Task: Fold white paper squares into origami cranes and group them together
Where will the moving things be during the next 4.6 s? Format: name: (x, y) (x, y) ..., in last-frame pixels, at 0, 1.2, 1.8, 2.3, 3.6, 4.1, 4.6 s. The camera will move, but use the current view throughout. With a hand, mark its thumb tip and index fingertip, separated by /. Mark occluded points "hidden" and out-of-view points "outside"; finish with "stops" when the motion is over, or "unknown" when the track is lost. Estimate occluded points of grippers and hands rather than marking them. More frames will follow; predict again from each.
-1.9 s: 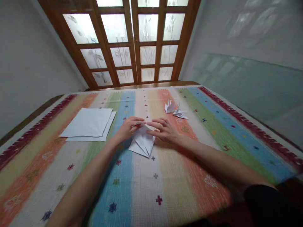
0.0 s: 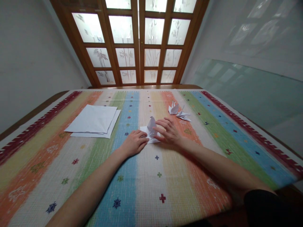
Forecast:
partly folded white origami paper: (150, 132) (150, 133) (155, 144) (152, 144) (151, 144) (152, 144) (152, 141)
left hand: (147, 143)/(149, 142) (151, 147)/(152, 142) (152, 123)/(152, 126) (148, 120)/(151, 129) (148, 150)/(150, 136) (147, 151)/(149, 135) (146, 157)/(147, 133)
right hand: (154, 135)/(151, 129) (153, 125)/(150, 124) (150, 127)/(151, 129) (154, 132)/(155, 134) (157, 154)/(151, 152) (160, 176)/(155, 163) (158, 153)/(158, 154)

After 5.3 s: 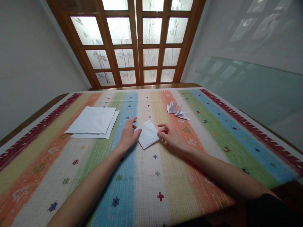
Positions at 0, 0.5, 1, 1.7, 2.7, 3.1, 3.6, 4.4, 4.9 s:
left hand: (140, 128)/(137, 118) (152, 144)/(147, 126) (148, 141)/(143, 126) (149, 147)/(143, 122) (146, 137)/(138, 121) (145, 137)/(140, 122) (139, 134)/(139, 123) (143, 133)/(139, 122) (147, 140)/(146, 140)
right hand: (158, 132)/(157, 127) (163, 135)/(159, 128) (155, 140)/(155, 136) (142, 149)/(139, 139) (148, 142)/(147, 141) (153, 141)/(150, 141) (153, 143)/(149, 142) (153, 132)/(154, 135) (157, 136)/(158, 137)

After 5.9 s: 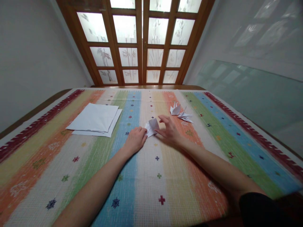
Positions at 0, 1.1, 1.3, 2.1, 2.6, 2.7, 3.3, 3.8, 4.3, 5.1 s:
partly folded white origami paper: (151, 128) (149, 129) (149, 128) (148, 130) (149, 130) (149, 130) (149, 125) (149, 131) (148, 131) (148, 134)
left hand: (146, 136)/(146, 133) (143, 137)/(150, 134) (147, 138)/(149, 133) (147, 139)/(147, 129) (148, 146)/(146, 127) (148, 146)/(146, 127) (142, 126)/(141, 120) (143, 133)/(143, 132) (142, 133)/(141, 134) (140, 137)/(140, 139)
right hand: (156, 128)/(157, 117) (152, 132)/(148, 132) (154, 134)/(148, 133) (148, 134)/(147, 123) (155, 137)/(152, 131) (155, 135)/(153, 132) (155, 124)/(151, 117) (153, 132)/(153, 130) (155, 131)/(154, 134) (156, 137)/(154, 139)

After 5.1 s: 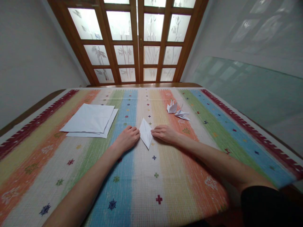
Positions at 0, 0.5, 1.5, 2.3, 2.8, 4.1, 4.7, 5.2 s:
partly folded white origami paper: (146, 133) (146, 133) (142, 126) (147, 139) (147, 139) (147, 140) (148, 136) (149, 136)
left hand: (138, 136)/(138, 139) (150, 143)/(141, 139) (138, 130)/(137, 122) (143, 141)/(143, 141) (140, 138)/(139, 141) (148, 149)/(148, 133) (145, 142)/(144, 144) (144, 138)/(141, 142)
right hand: (154, 136)/(152, 138) (154, 133)/(152, 133) (151, 127)/(149, 118) (153, 141)/(150, 139) (152, 136)/(154, 139) (155, 137)/(149, 137) (151, 141)/(152, 141) (152, 135)/(156, 139)

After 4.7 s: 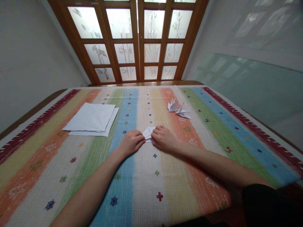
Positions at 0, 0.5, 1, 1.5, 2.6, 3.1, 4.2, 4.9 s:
left hand: (146, 141)/(145, 142) (145, 137)/(142, 141) (136, 138)/(132, 141) (161, 156)/(155, 140) (158, 152)/(151, 136) (156, 151)/(151, 138) (148, 137)/(146, 127) (147, 143)/(147, 143)
right hand: (152, 139)/(153, 140) (153, 134)/(157, 138) (153, 134)/(158, 136) (152, 132)/(149, 123) (154, 134)/(152, 136) (154, 134)/(151, 137) (155, 134)/(154, 134) (157, 143)/(153, 143)

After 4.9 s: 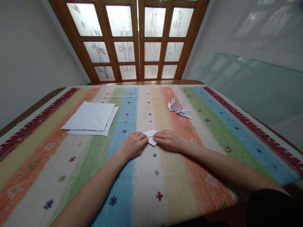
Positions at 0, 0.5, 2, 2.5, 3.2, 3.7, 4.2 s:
left hand: (147, 143)/(147, 143) (147, 140)/(144, 141) (158, 156)/(155, 140) (157, 154)/(154, 141) (153, 150)/(150, 140) (154, 153)/(150, 138) (155, 149)/(152, 143)
right hand: (157, 143)/(153, 142) (153, 143)/(155, 143) (155, 134)/(152, 131) (155, 133)/(154, 135) (154, 138)/(153, 139) (159, 141)/(152, 138) (166, 142)/(161, 139)

